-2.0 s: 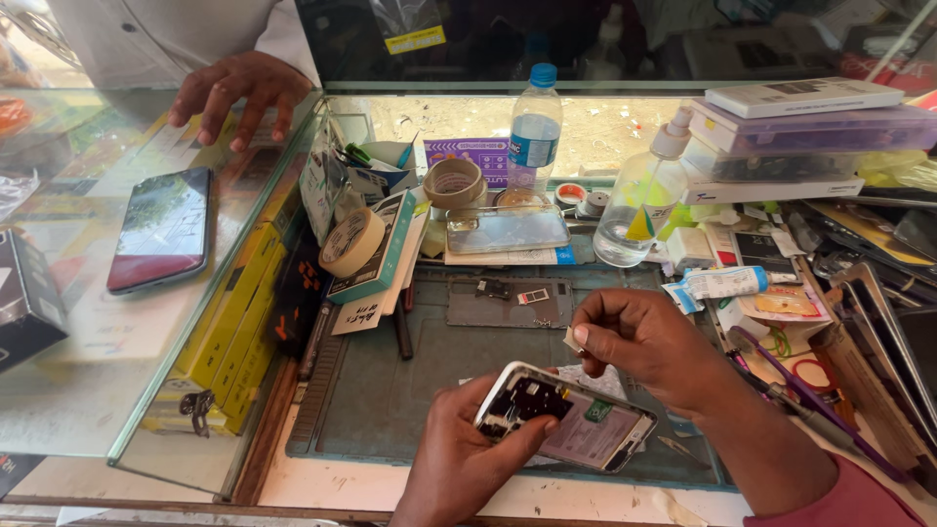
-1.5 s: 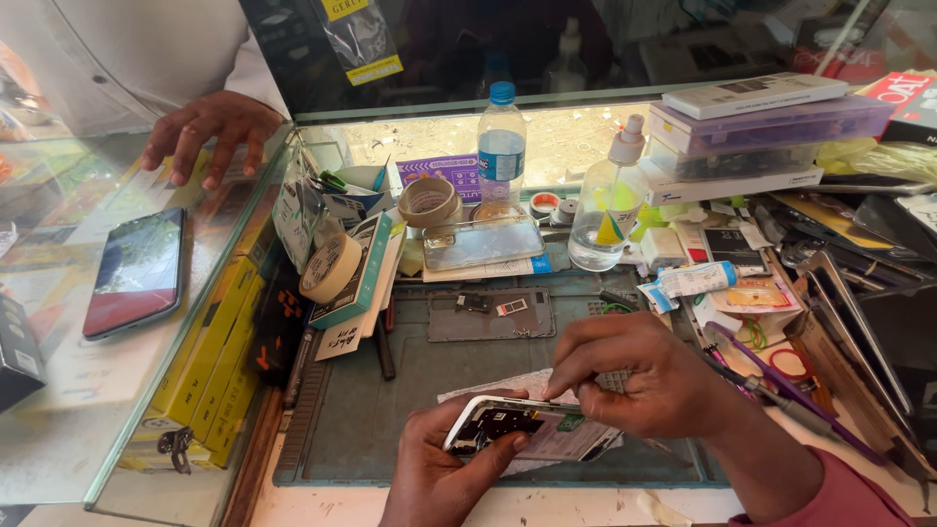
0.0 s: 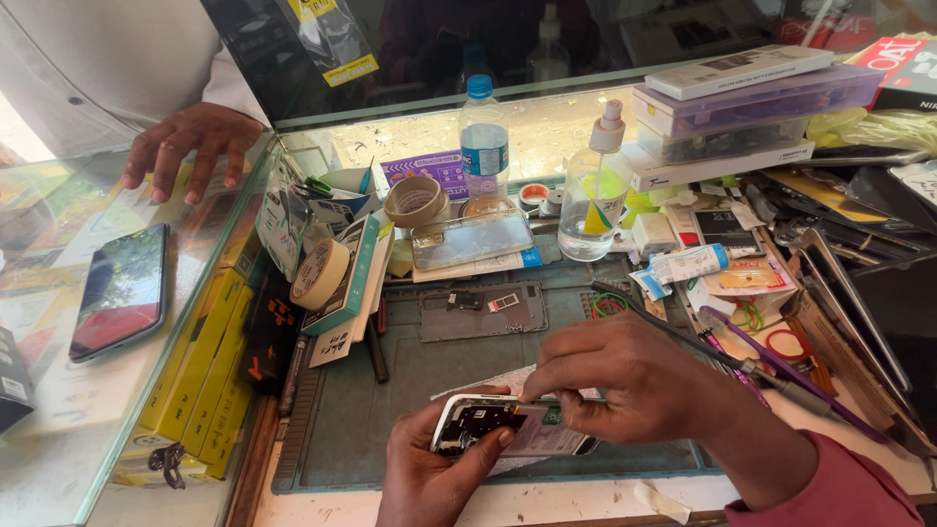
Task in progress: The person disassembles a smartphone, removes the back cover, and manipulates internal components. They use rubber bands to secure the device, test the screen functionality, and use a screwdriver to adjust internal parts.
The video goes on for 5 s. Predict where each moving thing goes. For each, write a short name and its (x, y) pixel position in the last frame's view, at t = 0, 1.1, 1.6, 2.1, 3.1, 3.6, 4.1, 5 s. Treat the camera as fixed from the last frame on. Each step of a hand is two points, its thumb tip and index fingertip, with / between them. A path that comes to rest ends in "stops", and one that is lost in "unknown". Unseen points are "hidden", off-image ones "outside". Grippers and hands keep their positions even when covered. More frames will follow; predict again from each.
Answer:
opened white smartphone: (515, 426) (501, 406) (496, 398) (505, 386) (531, 381) (525, 400) (509, 408) (509, 409)
bubble wrap pouch: (505, 407) (505, 407) (505, 407) (505, 407) (513, 434) (497, 431) (504, 421) (504, 421)
left hand: (508, 435)/(508, 400) (480, 411)/(475, 380) (475, 400)/(467, 385) (479, 385)/(472, 366) (452, 449)/(428, 389) (442, 444)/(418, 373) (444, 448)/(428, 383) (438, 449)/(421, 390)
right hand: (565, 407)/(535, 394) (620, 334)/(617, 320) (639, 335)/(626, 326) (550, 377)/(540, 393) (558, 364)/(548, 378) (547, 385)/(542, 396) (503, 421)/(492, 398) (491, 435)/(475, 419)

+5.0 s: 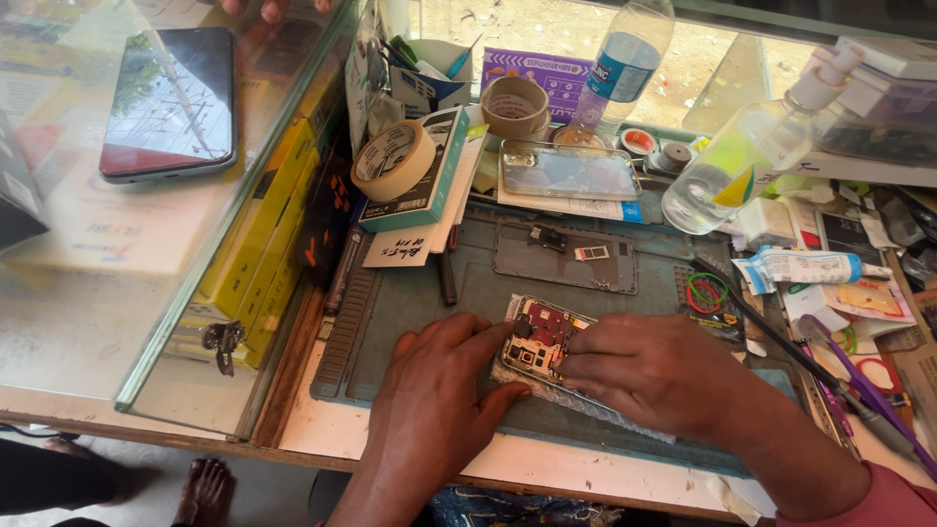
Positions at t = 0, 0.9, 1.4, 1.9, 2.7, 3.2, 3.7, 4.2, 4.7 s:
small black camera lens cover: (548, 239) (548, 239) (548, 239) (549, 237) (578, 294) (544, 355) stops
left hand: (521, 392)/(508, 323) (521, 392)/(505, 329) (524, 395)/(511, 324) (525, 396)/(514, 323) (519, 395)/(505, 324) (516, 392)/(505, 326) (514, 393)/(507, 327) (515, 390)/(508, 327) (514, 382)/(512, 344)
right hand: (581, 391)/(566, 369) (584, 389)/(564, 371) (591, 391)/(578, 375) (565, 263)/(558, 238) (598, 322)/(593, 289) (561, 385)/(546, 341) (553, 384)/(539, 343) (550, 385)/(538, 344) (559, 387)/(542, 337)

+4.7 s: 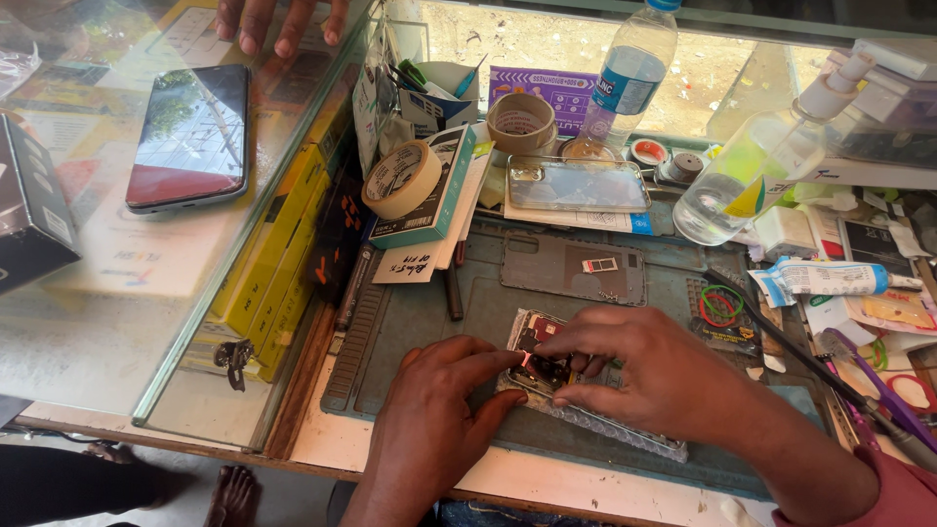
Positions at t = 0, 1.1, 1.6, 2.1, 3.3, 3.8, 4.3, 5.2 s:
small black camera lens cover: (542, 369) (538, 360) (536, 339) (565, 359) (541, 363) (547, 346) (548, 349) (554, 352)
left hand: (515, 398)/(514, 359) (508, 364)/(509, 345) (533, 361)/(514, 336) (491, 362)/(485, 348) (504, 398)/(502, 349) (510, 407)/(511, 376) (514, 399)/(511, 367) (498, 414)/(507, 382)
right hand: (560, 403)/(543, 352) (572, 372)/(554, 345) (570, 376)/(557, 329) (584, 388)/(565, 343) (566, 386)/(556, 356) (571, 361)/(570, 339) (568, 367)/(566, 344) (571, 370)/(574, 344)

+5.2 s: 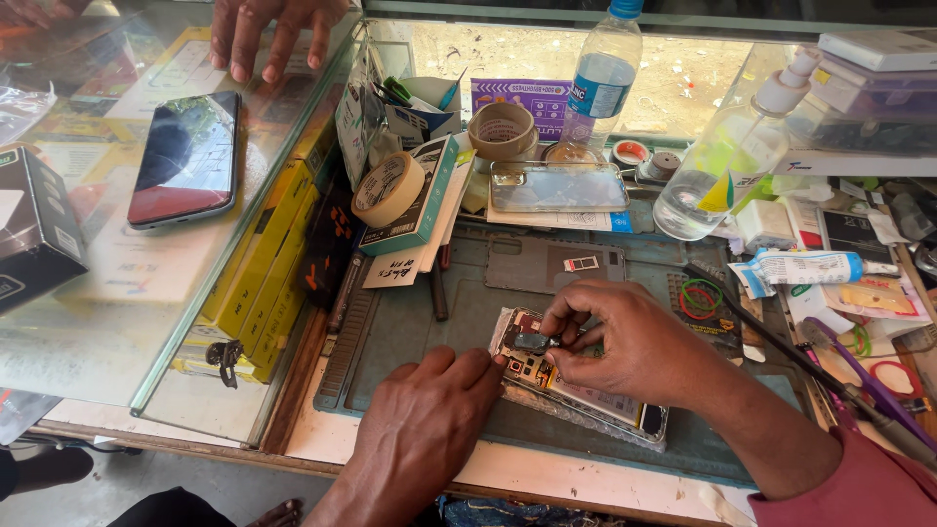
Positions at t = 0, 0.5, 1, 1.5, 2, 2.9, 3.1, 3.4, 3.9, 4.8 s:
small black camera lens cover: (531, 343) (522, 357) (514, 367) hidden hidden (515, 349) (514, 350) hidden hidden (517, 348)
left hand: (480, 403)/(489, 373) (488, 391)/(486, 356) (487, 389)/(487, 360) (484, 390)/(487, 358) (490, 392)/(496, 350) (486, 405)/(506, 357) (507, 417)/(510, 360) (531, 419)/(517, 357) stops
right hand: (549, 360)/(552, 336) (543, 375)/(543, 350) (538, 394)/(522, 365) (534, 380)/(512, 358) (544, 378)/(528, 366) (567, 380)/(546, 368) (569, 372)/(543, 362) (622, 310)/(610, 296) (624, 346)/(616, 335) (575, 354)/(586, 349)

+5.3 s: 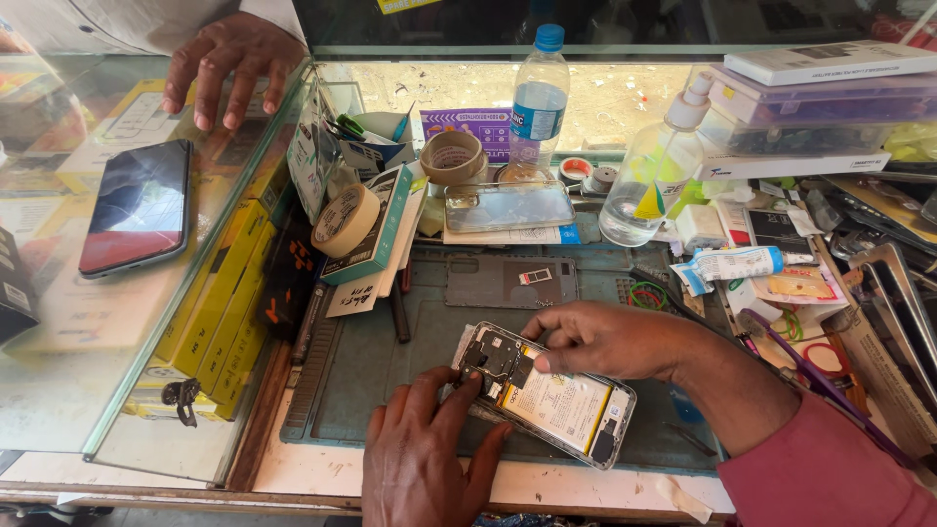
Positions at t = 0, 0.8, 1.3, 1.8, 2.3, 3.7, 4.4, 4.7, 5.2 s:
opened white smartphone: (546, 394) (545, 369) (534, 364) (514, 378) (507, 378) outside outside outside outside
small black camera lens cover: (474, 365) (473, 335) (465, 327) hidden hidden hidden hidden hidden hidden
green rubber band: (649, 296) hidden hidden hidden hidden (640, 483) outside outside outside
left hand: (499, 432)/(472, 377) (457, 360)/(422, 283) (435, 343)/(413, 296) (457, 317)/(490, 289) (444, 328)/(505, 297) outside outside outside outside
right hand: (537, 365)/(521, 355) (545, 337)/(522, 320) (542, 335)/(512, 313) (528, 357)/(498, 328) (594, 305)/(575, 290) (660, 508)/(651, 500) outside outside outside/(758, 488)

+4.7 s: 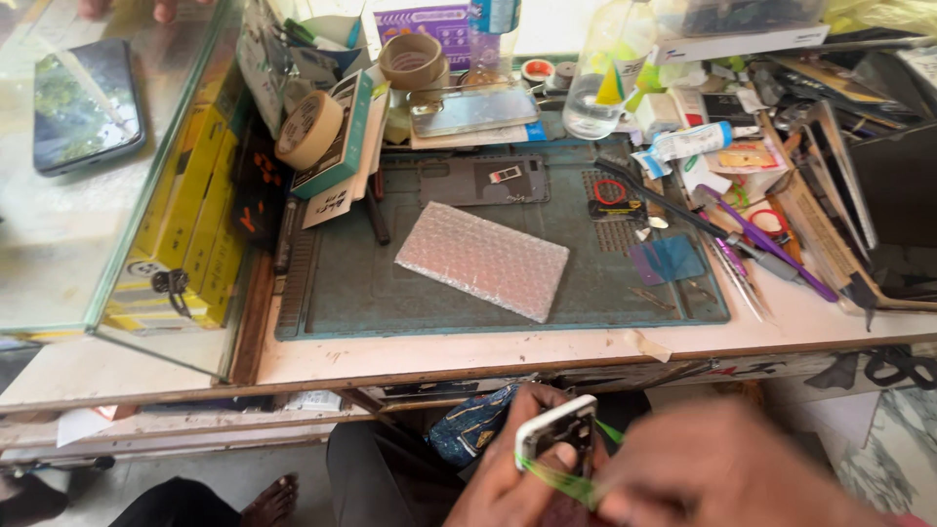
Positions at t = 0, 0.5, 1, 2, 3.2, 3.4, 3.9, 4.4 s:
opened white smartphone: (556, 461) (539, 475) (586, 483) (568, 464) (595, 448) (575, 446) (570, 455) (577, 466)
green rubber band: (564, 471) (611, 428) (563, 487) hidden (573, 464) (572, 423) (569, 419) (574, 429)
left hand: (566, 443)/(572, 421) (551, 471)/(548, 425) (588, 491)/(575, 451) (570, 468)/(567, 440) (607, 453)/(588, 403) (587, 433)/(594, 395) (574, 432)/(600, 397) (584, 447)/(605, 405)
right hand: (630, 498)/(633, 480) (849, 365)/(715, 310) outside/(570, 476) unknown

